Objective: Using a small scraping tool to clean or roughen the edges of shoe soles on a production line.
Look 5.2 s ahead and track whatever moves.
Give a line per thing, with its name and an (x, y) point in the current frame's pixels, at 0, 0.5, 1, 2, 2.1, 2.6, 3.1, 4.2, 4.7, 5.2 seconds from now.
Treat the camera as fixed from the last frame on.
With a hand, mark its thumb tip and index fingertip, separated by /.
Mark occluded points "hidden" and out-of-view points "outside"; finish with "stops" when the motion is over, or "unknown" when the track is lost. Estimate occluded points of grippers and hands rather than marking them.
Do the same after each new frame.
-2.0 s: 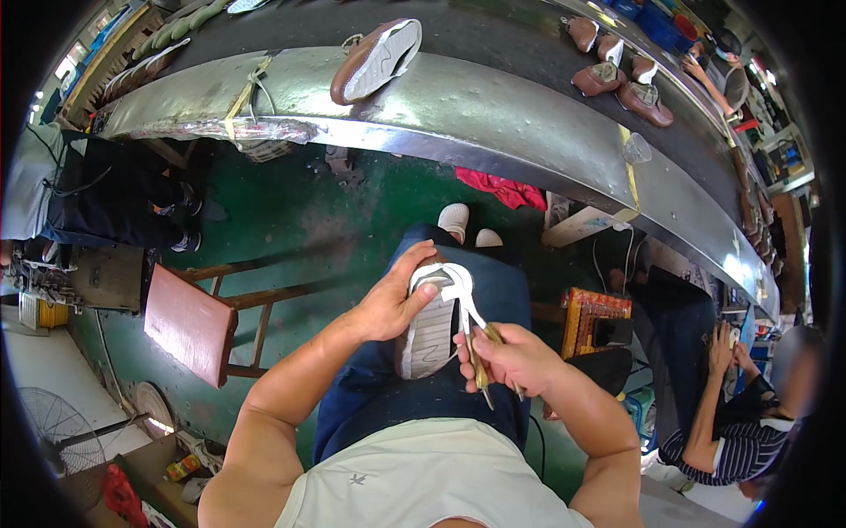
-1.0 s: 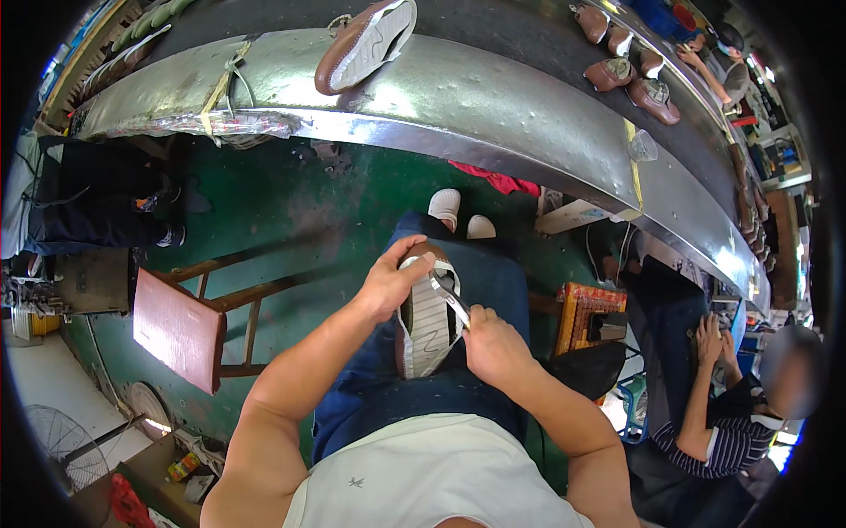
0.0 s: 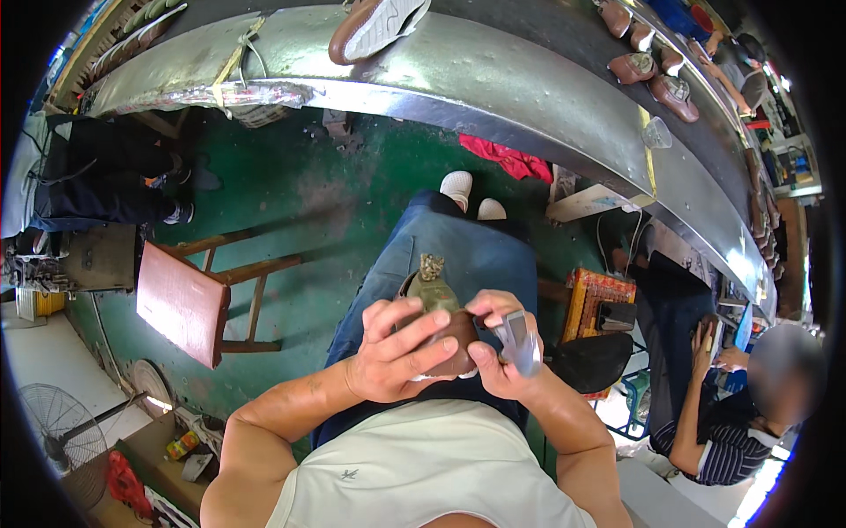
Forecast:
brown leather shoe with white underside: (436, 323) (447, 323) (471, 289) (484, 309) (481, 304) (491, 306) (498, 307) (488, 313) (492, 311) (517, 300)
metal lasting pliers: (517, 343) (529, 305) (525, 277) (491, 337) (483, 339) (508, 314) (539, 292) (496, 333) (484, 350) (550, 337)
left hand: (446, 368)/(455, 344) (442, 351)/(438, 310) (451, 277)/(455, 281) (458, 302)/(464, 293) (450, 293)/(455, 286) (473, 318)/(478, 287) (485, 330)/(504, 301) (468, 337)/(452, 296) (461, 360)/(458, 298) (490, 327)/(507, 268)
right hand: (464, 344)/(486, 311) (480, 333)/(495, 299) (493, 297)/(500, 280) (509, 359)/(514, 348) (498, 363)/(502, 349) (517, 341)/(523, 322) (536, 325)/(539, 319) (501, 353)/(511, 354) (488, 369)/(498, 363) (542, 359)/(534, 353)

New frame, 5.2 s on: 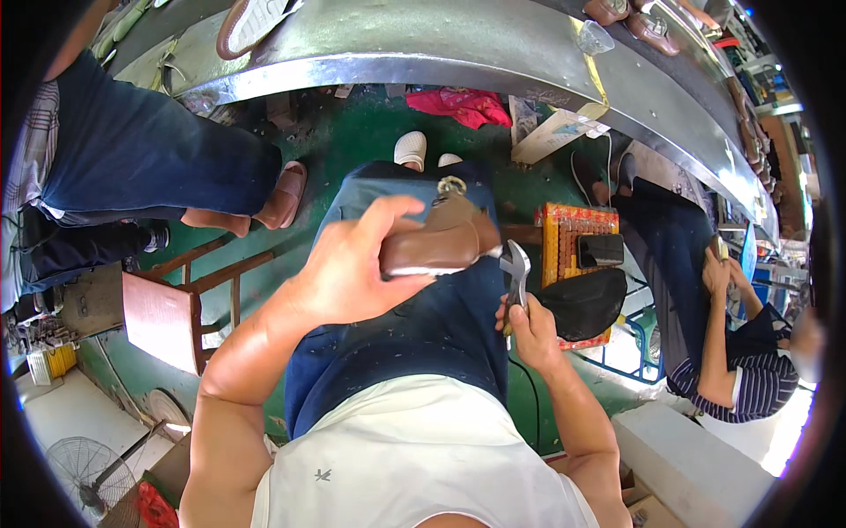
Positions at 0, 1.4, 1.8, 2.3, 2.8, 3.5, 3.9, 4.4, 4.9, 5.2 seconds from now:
brown leather shoe with white underside: (440, 242) (434, 268) (431, 257) (432, 259) (437, 262) (434, 266) (436, 264) (434, 268) (442, 265) (445, 266)
metal lasting pliers: (516, 282) (459, 265) (458, 268) (451, 272) (493, 241) (466, 234) (471, 300) (454, 307) (454, 334) (470, 326)
left hand: (417, 278)/(417, 207) (414, 240)/(436, 237) (430, 235)/(434, 222) (433, 234)/(435, 225) (447, 235)/(443, 233) (451, 244)/(444, 239) (454, 243)/(449, 243) (449, 249)/(441, 243) (444, 273)/(430, 237) (427, 310)/(413, 260)
right hand: (508, 308)/(502, 303) (473, 292)/(486, 287) (460, 296)/(461, 291) (441, 298)/(437, 300) (491, 260)/(481, 271) (476, 250)/(486, 265) (484, 322)/(485, 302) (467, 327)/(476, 318) (479, 348)/(486, 341) (485, 353)/(491, 355)

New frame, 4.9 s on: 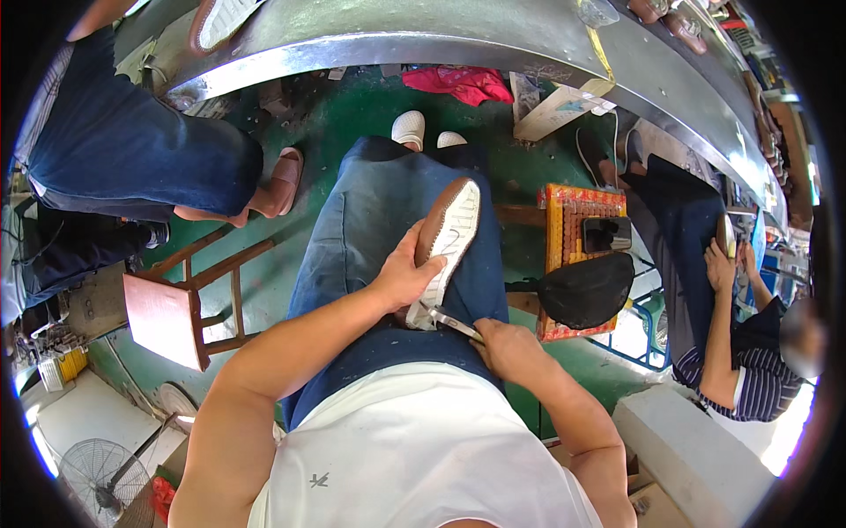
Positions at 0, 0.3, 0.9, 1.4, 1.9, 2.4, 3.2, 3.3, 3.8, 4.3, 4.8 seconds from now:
brown leather shoe with white underside: (440, 252) (443, 254) (434, 252) (439, 251) (412, 141) outside outside stops
brown leather shoe with white underside: (225, 21) (225, 21) (225, 21) (225, 21) (225, 21) (225, 21) (231, 33) (247, 26) (365, 219) (382, 254) (384, 251)
metal lasting pliers: (455, 323) (470, 316) (472, 254) (477, 189) (656, 113) (658, 75) (657, 72) (660, 76) (599, 155) (411, 251) (410, 220)
left hand: (443, 261)/(428, 222) (425, 300)/(410, 247) (433, 250)/(414, 221) (454, 238)/(437, 215) (413, 118)/(411, 101) outside outside outside (338, 193)/(312, 126) (355, 215)/(348, 169) (350, 203)/(352, 170)
right hand: (480, 339)/(488, 331) (486, 345)/(493, 345) (481, 277)/(488, 287) (483, 223)/(497, 241) (649, 127)/(651, 125) (655, 89)/(671, 94) (653, 83)/(667, 89) (655, 86)/(670, 92) (588, 166)/(581, 156) (416, 292)/(407, 277) (411, 249)/(420, 244)

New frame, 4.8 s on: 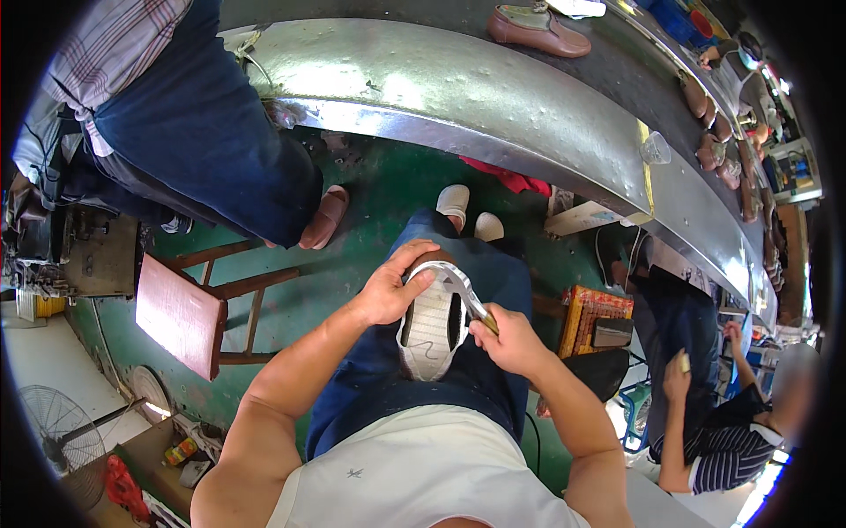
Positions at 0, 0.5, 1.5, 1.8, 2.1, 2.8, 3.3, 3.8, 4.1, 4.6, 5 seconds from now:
brown leather shoe with white underside: (431, 318) (435, 317) (435, 310) (440, 311) (461, 320) (467, 325) (462, 315) (464, 320) stops
metal lasting pliers: (473, 302) (471, 305) (484, 278) (474, 333) (499, 344) (490, 355) (489, 339) (508, 331) (497, 301) (483, 331) (478, 343)
left hand: (430, 277)/(435, 247) (435, 271)/(435, 248) (422, 287)/(414, 260) (413, 322)/(416, 296) (442, 343)/(459, 299) (454, 322)/(467, 314) (445, 305)/(447, 300) (466, 329)/(478, 299) (472, 334)/(482, 302) (451, 336)/(442, 311) (448, 347)/(442, 315)
right hand: (471, 327)/(476, 323) (477, 336)/(484, 330) (468, 310)/(482, 302) (457, 338)/(462, 335) (481, 358)/(488, 350) (503, 378)/(512, 366) (495, 368)/(502, 341) (511, 355)/(516, 352) (503, 321)/(511, 321) (492, 351)/(494, 356) (482, 363)/(488, 363)

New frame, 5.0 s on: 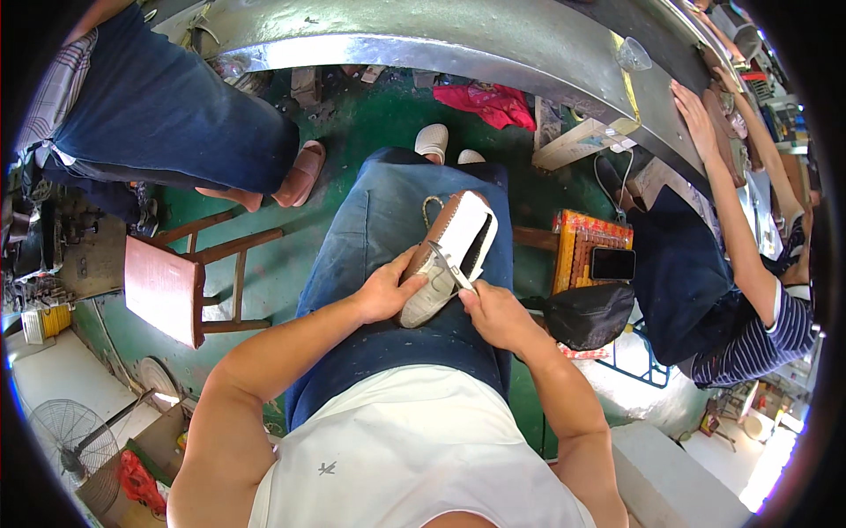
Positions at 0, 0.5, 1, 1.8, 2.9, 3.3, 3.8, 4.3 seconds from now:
brown leather shoe with white underside: (448, 259) (454, 238) (443, 262) stops
metal lasting pliers: (456, 273) (511, 281) (509, 285) (482, 268) (479, 279) (521, 259) (502, 261) (475, 288)
left hand: (425, 281)/(418, 248) (410, 288)/(412, 222) (445, 206)/(456, 223) (432, 223)/(443, 226) (462, 226)/(456, 218) (470, 235)/(459, 228) stops
right hand: (462, 295)/(471, 296) (509, 299)/(495, 301) (504, 317)/(501, 308) (494, 304)/(500, 295) (468, 288)/(467, 303) (515, 275)/(507, 288) (507, 276)/(505, 296) (485, 313)/(494, 302)

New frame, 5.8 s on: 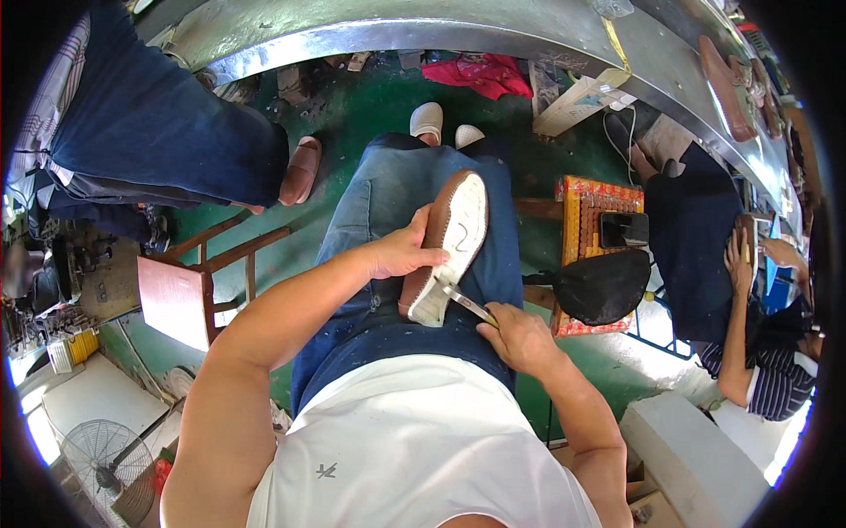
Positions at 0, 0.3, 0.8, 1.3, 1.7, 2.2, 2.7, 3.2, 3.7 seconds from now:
brown leather shoe with white underside: (444, 248) (447, 248) (443, 248) (433, 239) (384, 77) (442, 260) (450, 258) (435, 229) (431, 198)
metal lasting pliers: (468, 302) (475, 303) (471, 258) (492, 277) (492, 273) (535, 268) (517, 270) (518, 277) (476, 293)
left hand: (449, 258)/(439, 207) (446, 274)/(425, 213) (429, 293)/(408, 226) (421, 269)/(420, 219) (337, 132)/(381, 72) (410, 285)/(422, 250) (415, 299)/(425, 247) (429, 247)/(439, 184) (375, 162)/(436, 169)
right hand: (480, 328)/(489, 316) (489, 320)/(496, 338) (479, 283)/(490, 289) (499, 289)/(489, 302) (501, 279)/(485, 294) (534, 280)/(520, 286) (515, 286)/(505, 290) (514, 283)/(503, 293) (473, 311)/(486, 273)

